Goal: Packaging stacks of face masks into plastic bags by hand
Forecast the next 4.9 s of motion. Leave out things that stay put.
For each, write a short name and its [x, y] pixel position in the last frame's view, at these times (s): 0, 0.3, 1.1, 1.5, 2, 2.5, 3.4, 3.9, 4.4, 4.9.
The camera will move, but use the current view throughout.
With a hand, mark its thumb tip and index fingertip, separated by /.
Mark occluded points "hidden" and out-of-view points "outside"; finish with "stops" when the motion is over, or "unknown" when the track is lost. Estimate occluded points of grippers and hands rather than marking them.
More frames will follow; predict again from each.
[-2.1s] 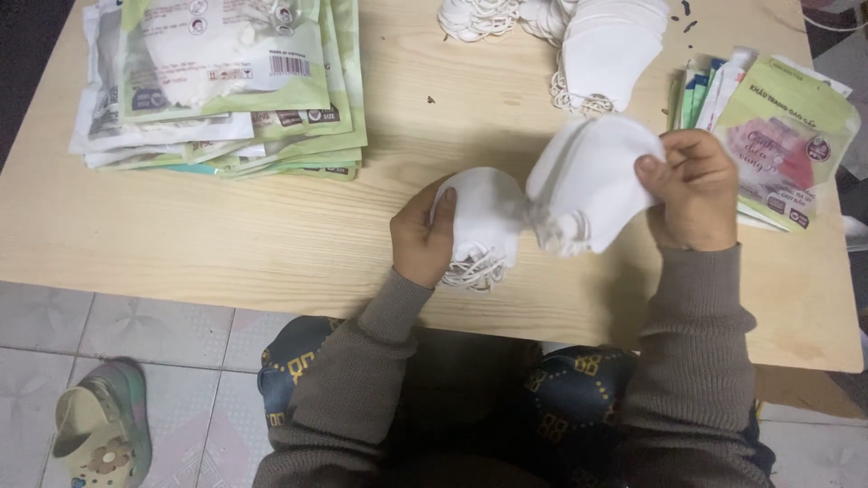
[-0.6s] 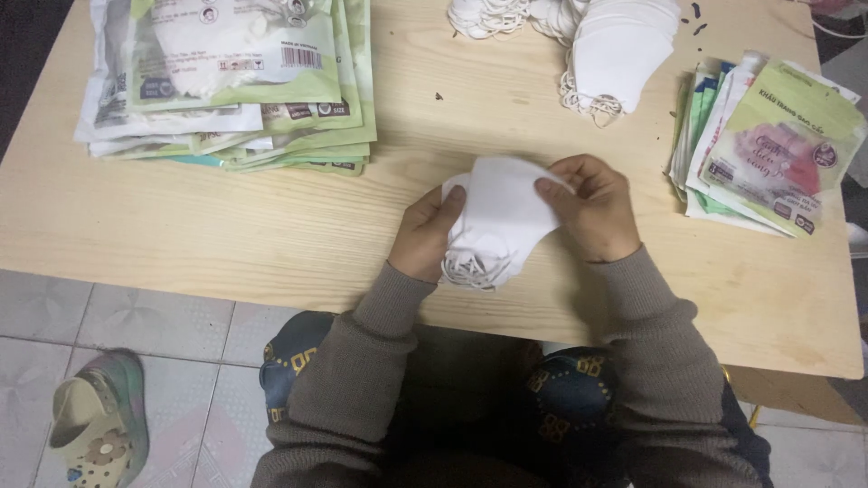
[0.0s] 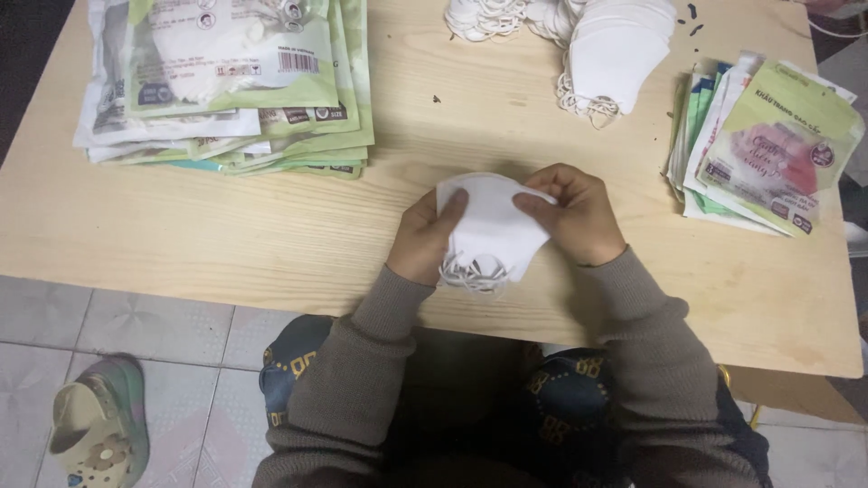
stack of white face masks: [488, 228] [477, 216] [478, 215] [482, 218] [502, 212] [473, 222] [490, 222] [492, 230] [490, 232] [479, 231]
thin stack of white face masks: [612, 61] [612, 61] [611, 76] [606, 198] [578, 201] [579, 160] [586, 191] [618, 175] [619, 146] [619, 146]
left hand: [465, 191]/[470, 184] [431, 179]/[444, 174] [436, 180]/[448, 176] [443, 180]/[450, 174] [472, 167]/[478, 163] [461, 181]/[467, 181] [467, 189]/[444, 146] [468, 206]/[483, 195] [454, 177]/[481, 195] [458, 193]/[468, 188]
right hand: [517, 199]/[524, 185] [588, 135]/[591, 127] [637, 72]/[658, 58] [621, 188]/[629, 164] [592, 188]/[603, 173] [568, 187]/[573, 169] [581, 199]/[615, 158] [633, 171]/[652, 153] [543, 198]/[553, 187] [585, 186]/[593, 177]

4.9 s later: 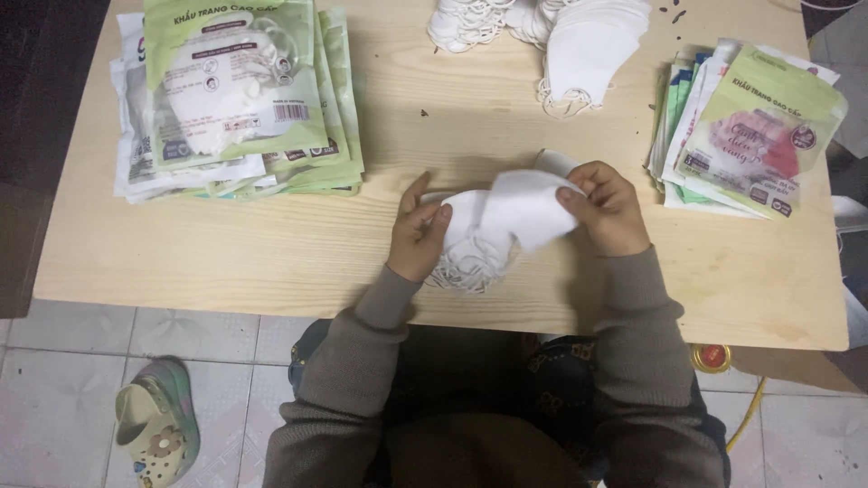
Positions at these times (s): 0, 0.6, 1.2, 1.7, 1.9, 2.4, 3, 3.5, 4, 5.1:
stack of white face masks: [467, 237] [485, 237] [484, 237] [475, 243] [473, 243] [466, 243] [480, 241] [492, 247] [500, 251] [597, 179]
thin stack of white face masks: [555, 163] [555, 163] [565, 187] [561, 195] [505, 221] [513, 205] hidden hidden hidden hidden
stack of white folded face masks: hidden hidden hidden hidden hidden hidden hidden hidden [406, 208] [465, 223]
left hand: [445, 204]/[454, 199] [452, 210]/[464, 204] [445, 204]/[456, 198] [440, 206]/[451, 204] [444, 207]/[455, 205] [446, 207]/[456, 205] [448, 208]/[454, 194] [448, 210]/[450, 201] [357, 186]/[360, 181] [432, 196]/[443, 194]
right hand: [563, 189]/[570, 180] [510, 210]/[513, 197] [572, 195]/[596, 170] [591, 193]/[600, 174] [519, 212]/[525, 193] [539, 188]/[546, 180] [504, 213]/[504, 204] [527, 187]/[517, 185] [445, 274]/[444, 235] [583, 181]/[604, 146]

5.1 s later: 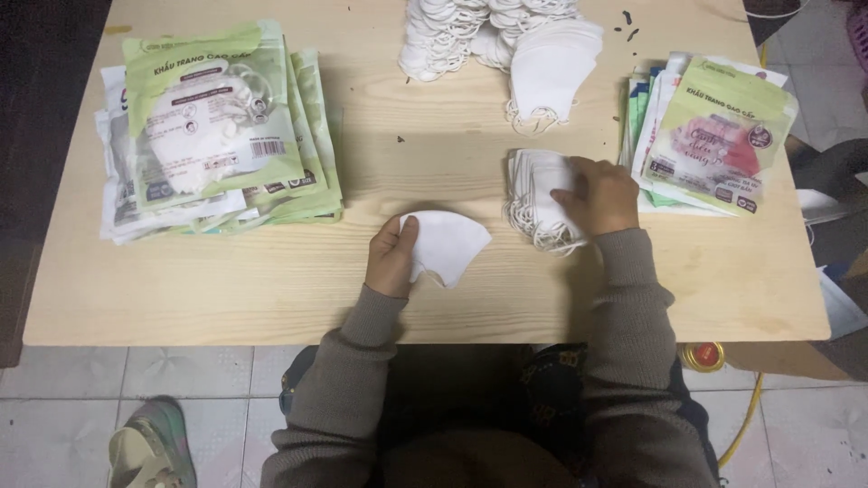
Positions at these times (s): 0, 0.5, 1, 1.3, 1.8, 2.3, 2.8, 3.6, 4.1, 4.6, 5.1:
stack of white face masks: [549, 197] [514, 187] stops
stack of white folded face masks: [445, 244] [444, 248] [439, 240] [463, 254] [444, 240] [465, 255] [447, 252] [465, 254] [461, 249] [448, 240] [458, 239]
left hand: [411, 220]/[422, 217] [418, 224]/[429, 223] [410, 216]/[425, 217] [423, 219]/[444, 221] [416, 221]/[431, 219] [430, 225]/[449, 223] [423, 222]/[437, 222] [441, 232]/[449, 226] [433, 227]/[442, 222] [418, 216]/[428, 209] [422, 218]/[433, 213]
right hand: [556, 195]/[573, 161] [572, 189]/[577, 174] [525, 230]/[520, 216] [485, 224]/[487, 212] [508, 214]/[513, 200] [479, 228]/[482, 214] [498, 221]/[503, 207] [565, 187]/[594, 156] [588, 173]/[599, 161] [511, 204]/[523, 188] [498, 209]/[506, 200]

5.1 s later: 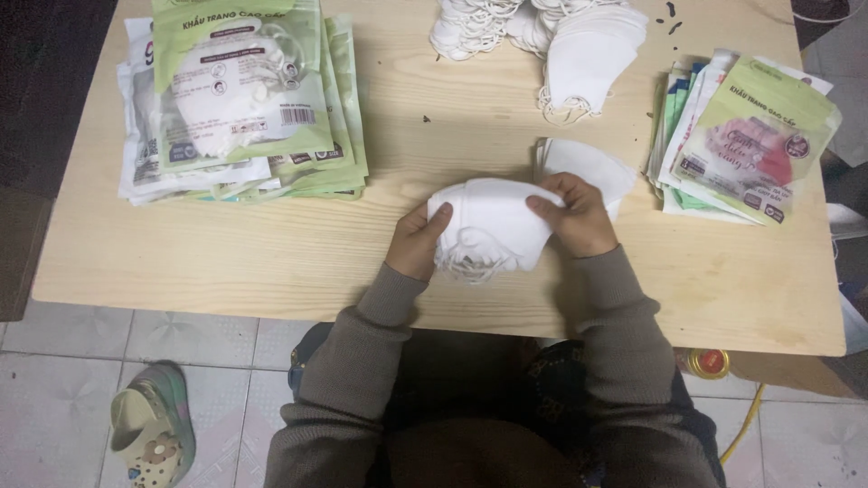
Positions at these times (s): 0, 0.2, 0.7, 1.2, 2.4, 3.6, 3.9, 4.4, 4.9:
stack of white folded face masks: [481, 226] [464, 221] [483, 228] [465, 228] [479, 229] stops
left hand: [447, 202]/[457, 197] [438, 198]/[449, 191] [450, 199]/[461, 196] [445, 201]/[457, 197] [456, 208]/[457, 199] [452, 208]/[447, 182] [452, 211]/[461, 187] [451, 216]/[460, 204] [446, 198]/[461, 199]
right hand: [526, 199]/[534, 190] [569, 179]/[581, 169] [515, 202]/[524, 192] [539, 183]/[550, 178] [605, 176]/[615, 173] [588, 178]/[626, 146] [594, 176]/[635, 150] [632, 168]/[652, 163] [525, 203]/[535, 194]

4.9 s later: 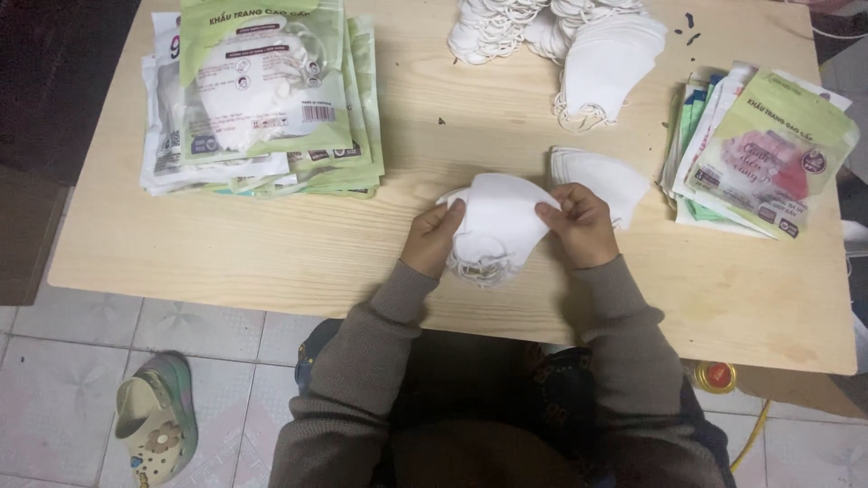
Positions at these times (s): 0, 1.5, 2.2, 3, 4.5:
right hand: [540, 207]/[550, 198] [612, 185]/[644, 162] [537, 195]/[548, 192] [588, 194]/[637, 159] [516, 216]/[511, 214]

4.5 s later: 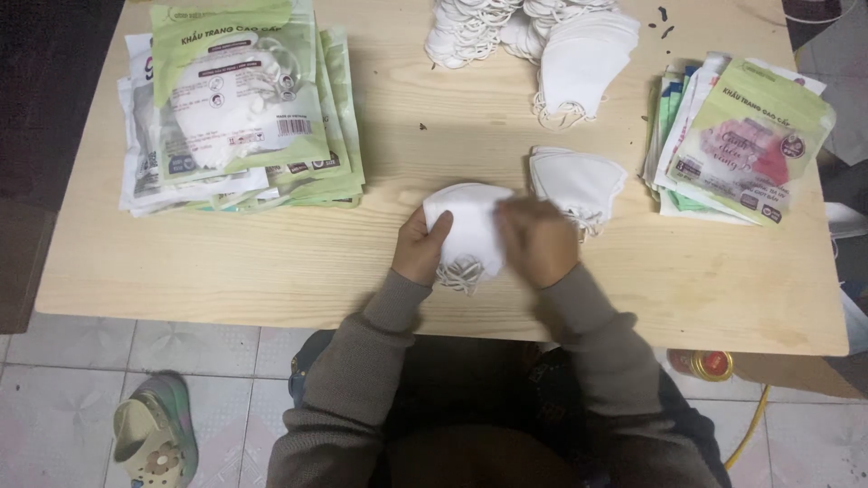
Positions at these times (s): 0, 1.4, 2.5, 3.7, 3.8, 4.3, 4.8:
right hand: [498, 219]/[494, 216] [475, 237]/[475, 230] [578, 189]/[571, 185] [579, 195]/[581, 193] [583, 189]/[588, 186] [495, 228]/[494, 226] [565, 197]/[568, 185]

